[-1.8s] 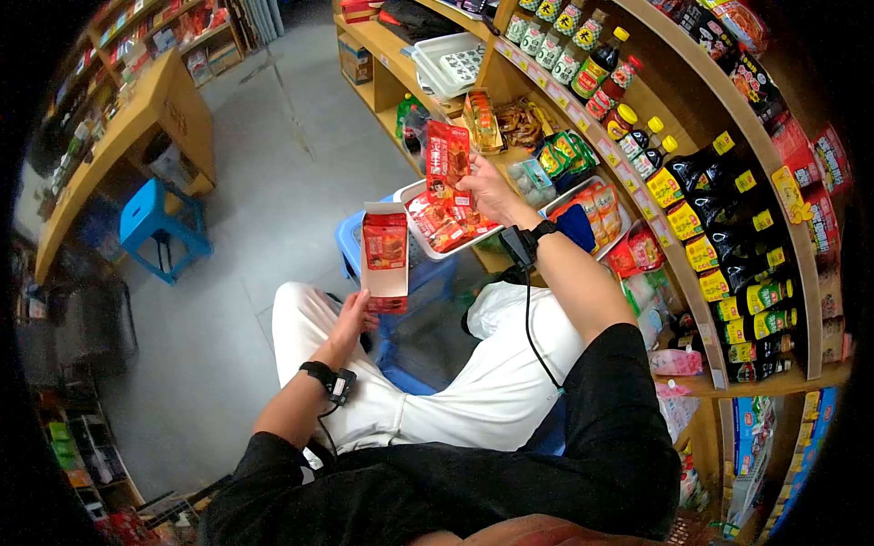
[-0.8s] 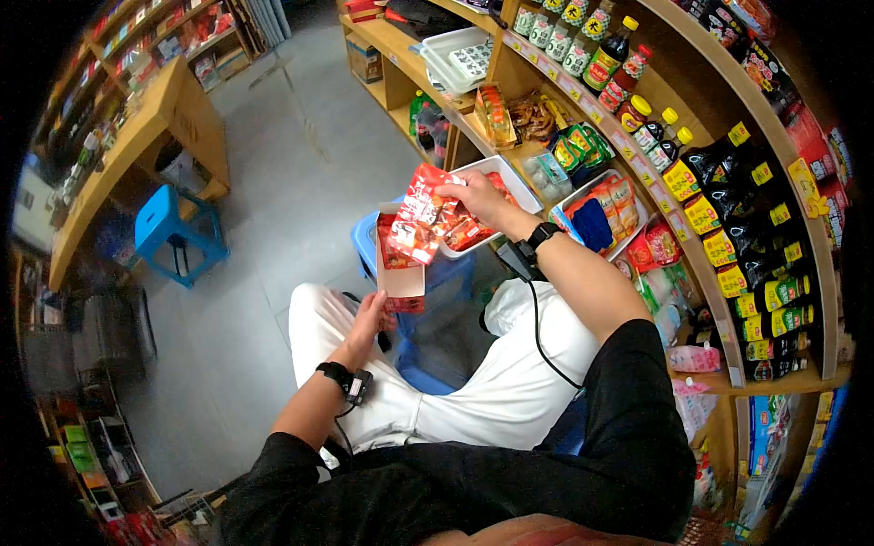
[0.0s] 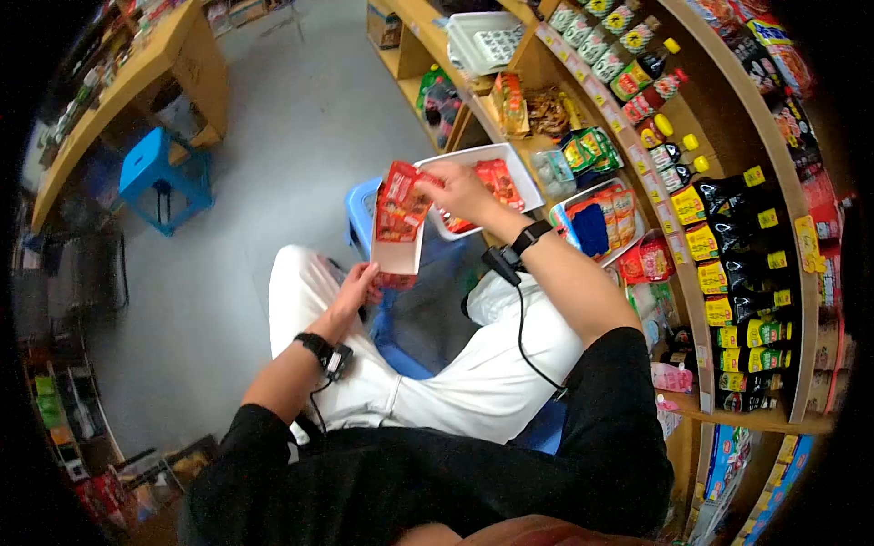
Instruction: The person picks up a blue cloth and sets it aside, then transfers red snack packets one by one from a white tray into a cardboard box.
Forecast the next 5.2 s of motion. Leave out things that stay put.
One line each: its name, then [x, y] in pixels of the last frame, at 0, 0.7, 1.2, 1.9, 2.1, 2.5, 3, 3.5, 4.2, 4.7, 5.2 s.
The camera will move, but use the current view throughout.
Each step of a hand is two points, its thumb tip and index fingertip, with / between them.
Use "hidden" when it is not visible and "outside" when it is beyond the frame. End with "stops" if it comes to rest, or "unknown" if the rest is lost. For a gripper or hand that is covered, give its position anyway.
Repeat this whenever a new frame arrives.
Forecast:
red snack packet: hidden hidden hidden hidden hidden [450, 198] [450, 198] [448, 198] [489, 144] stops
right hand: [421, 181]/[424, 182] [413, 206]/[425, 202] [416, 204]/[427, 198] [413, 196]/[430, 191] [439, 157]/[445, 162] [470, 181]/[480, 177] [452, 197]/[469, 182] [451, 192]/[458, 190] [493, 159]/[487, 140] [493, 149]/[486, 137] [481, 146]/[475, 138]

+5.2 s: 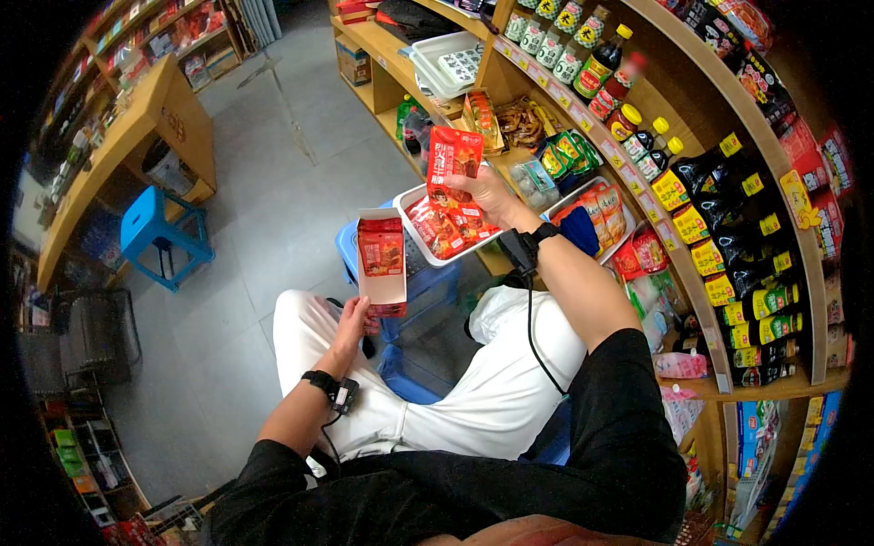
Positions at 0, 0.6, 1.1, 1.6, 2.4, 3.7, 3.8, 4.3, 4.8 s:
red snack packet: [453, 169] [429, 201] [404, 221] [384, 235] [381, 253] [384, 263] stops
right hand: [447, 173]/[442, 166] [429, 182]/[423, 186] [402, 200]/[399, 197] [394, 218]/[392, 214] [393, 238]/[392, 235] [398, 240]/[413, 234] [398, 235]/[415, 232] [447, 184]/[453, 185] [447, 214]/[458, 207]

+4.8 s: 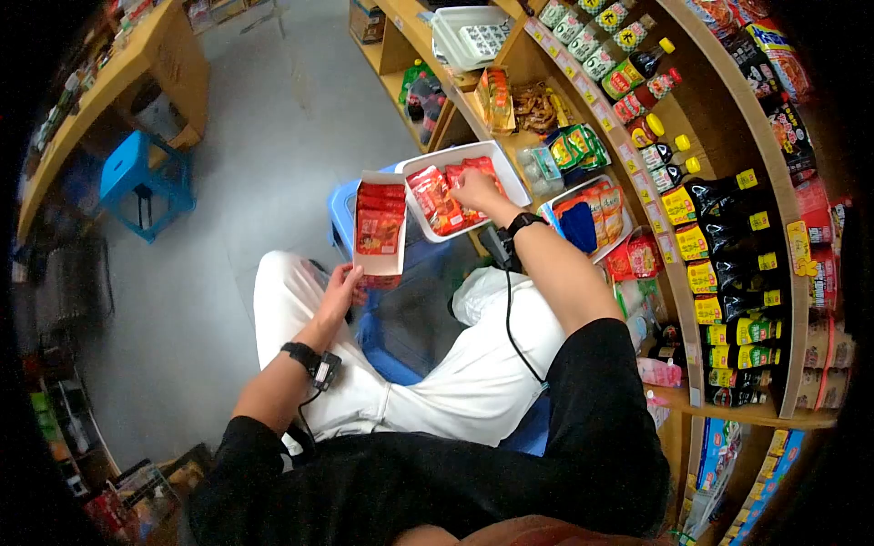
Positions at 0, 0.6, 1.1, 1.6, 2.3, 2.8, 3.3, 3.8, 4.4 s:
red snack packet: [434, 199] [434, 199] [434, 199] [460, 172] [481, 156] [470, 172] [459, 184] [422, 191] [382, 219]
right hand: [451, 188]/[462, 183] [437, 200]/[448, 186] [443, 186]/[444, 185] [475, 164]/[467, 158] [489, 136]/[485, 133] [479, 145]/[475, 144] [471, 153]/[469, 153] [422, 170]/[425, 163] [398, 206]/[402, 195]

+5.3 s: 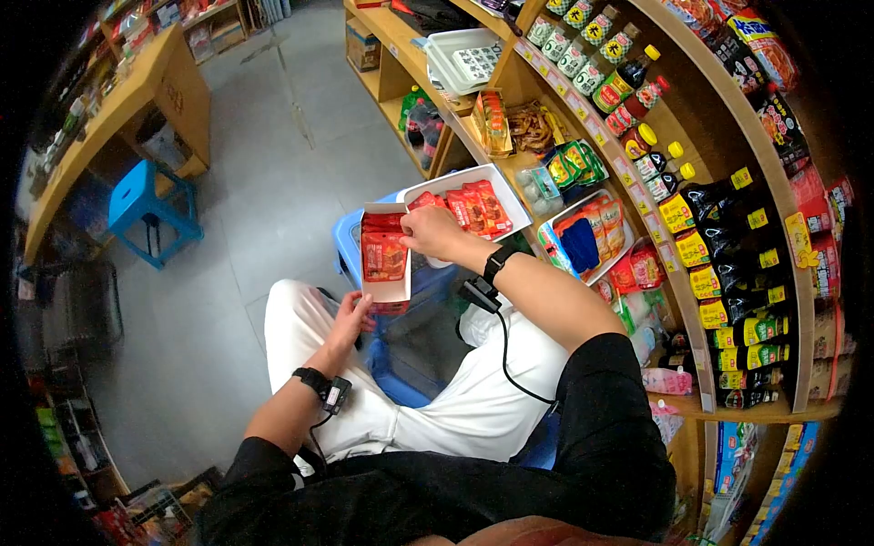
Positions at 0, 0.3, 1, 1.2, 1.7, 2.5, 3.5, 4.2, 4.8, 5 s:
red snack packet: hidden hidden [437, 226] [437, 226] [437, 226] [436, 226] [480, 170] [455, 215] [410, 226] [402, 228]
right hand: [404, 236]/[412, 229] [406, 236]/[416, 231] [454, 201]/[464, 200] [461, 209]/[469, 202] [440, 232]/[454, 214] [441, 216]/[444, 217] [497, 161]/[484, 146] [453, 183]/[453, 181] [415, 209]/[422, 206] [408, 208]/[414, 205]

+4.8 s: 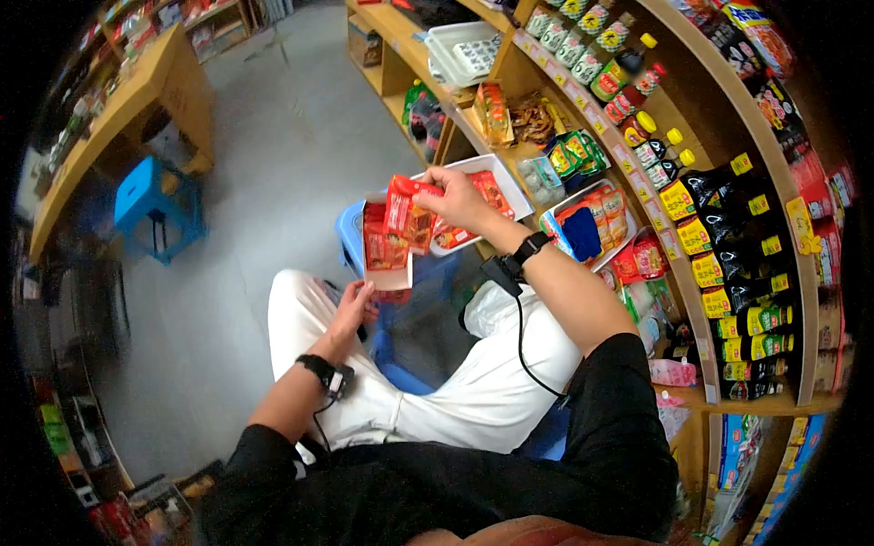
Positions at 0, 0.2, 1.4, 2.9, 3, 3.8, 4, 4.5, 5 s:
red snack packet: [411, 213] [403, 215] [389, 235] [387, 248] stops
right hand: [415, 196]/[423, 193] [408, 194]/[414, 192] [401, 214]/[409, 206] [432, 179]/[440, 180] [439, 179]/[445, 179] [460, 191]/[466, 190] [450, 212]/[460, 200] [441, 222]/[456, 212] [439, 215]/[447, 206]

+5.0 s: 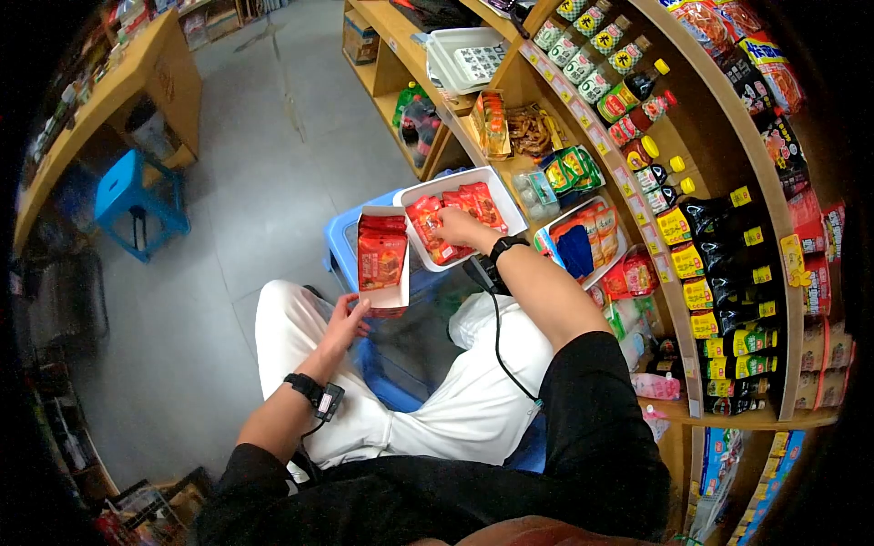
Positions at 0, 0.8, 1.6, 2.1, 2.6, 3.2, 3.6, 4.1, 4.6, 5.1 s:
red snack packet: [433, 229] [457, 192] [471, 204] [462, 204] [452, 202] [404, 223] [390, 234] [386, 239] [384, 253] [383, 258]
right hand: [433, 228]/[442, 218] [469, 194]/[464, 182] [480, 175]/[478, 170] [467, 188]/[464, 179] [468, 178]/[465, 175] [409, 216]/[404, 210] [401, 215]/[397, 212] [398, 215]/[396, 213] [402, 237]/[408, 224] [403, 242]/[411, 231]

